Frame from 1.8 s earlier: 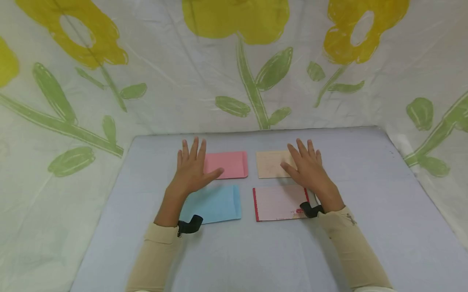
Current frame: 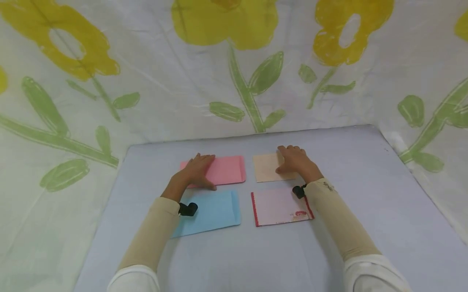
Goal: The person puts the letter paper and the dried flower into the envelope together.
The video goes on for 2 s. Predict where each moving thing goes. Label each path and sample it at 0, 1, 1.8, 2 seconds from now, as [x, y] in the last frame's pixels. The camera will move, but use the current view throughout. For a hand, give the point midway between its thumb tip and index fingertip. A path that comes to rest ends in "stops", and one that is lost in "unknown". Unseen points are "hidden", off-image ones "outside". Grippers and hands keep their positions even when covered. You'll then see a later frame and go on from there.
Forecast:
beige letter paper: [273, 167] [272, 163] [260, 171] [259, 170]
right hand: [275, 159] [283, 155] [268, 162] [266, 162]

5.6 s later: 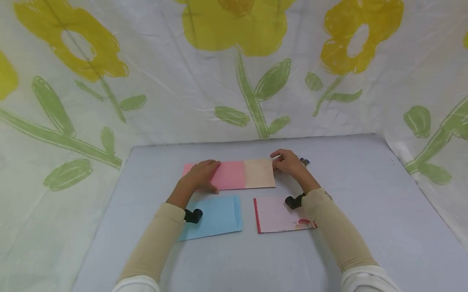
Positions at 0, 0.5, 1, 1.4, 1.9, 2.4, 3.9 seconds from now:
beige letter paper: [259, 174] [257, 174] [255, 173] [255, 173] [252, 173] [251, 174] [245, 175]
right hand: [270, 160] [266, 161] [264, 163] [263, 164] [259, 165] [255, 165] [245, 166]

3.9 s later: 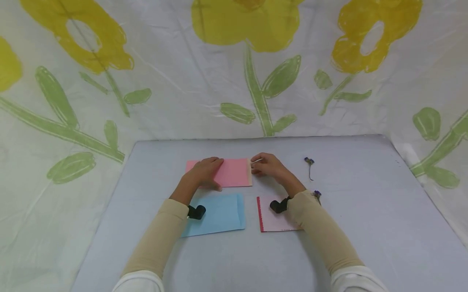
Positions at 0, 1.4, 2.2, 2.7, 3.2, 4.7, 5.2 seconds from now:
small dark dried flower: [310, 166] [309, 167] [303, 168] [289, 162] [273, 166] [257, 169] [253, 170]
right hand: [249, 164] [294, 156] [304, 158] [293, 158] [279, 163] [261, 166] [255, 166]

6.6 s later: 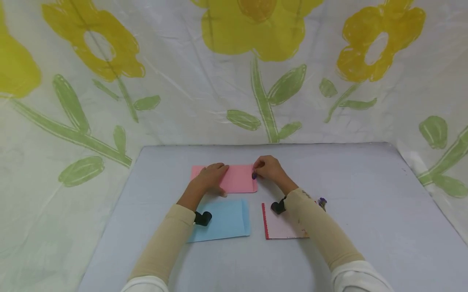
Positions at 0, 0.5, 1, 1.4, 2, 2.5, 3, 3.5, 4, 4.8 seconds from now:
pale pink letter paper with red edges: [287, 221] [287, 221] [287, 221] [287, 221] [287, 221] [287, 221] [291, 220] [281, 211] [276, 221] [277, 222]
right hand: [252, 171] [250, 170] [250, 161] [252, 165] [287, 198] [300, 215] [306, 207] [299, 203] [291, 210] [285, 207]

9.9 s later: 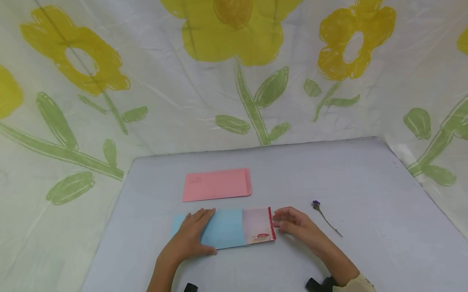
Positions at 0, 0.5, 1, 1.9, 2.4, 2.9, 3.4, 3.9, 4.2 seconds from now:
pale pink letter paper with red edges: [258, 225] [254, 226] [254, 226] [250, 228] [248, 229] [245, 229] hidden hidden hidden
purple dried flower with long stem: [323, 216] [323, 216] [323, 216] [323, 216] [323, 216] [323, 216] [323, 216] [320, 209] [316, 207]
right hand: [274, 219] [268, 220] [265, 218] [256, 219] [250, 220] [246, 221] [261, 214] [314, 205] [310, 208]

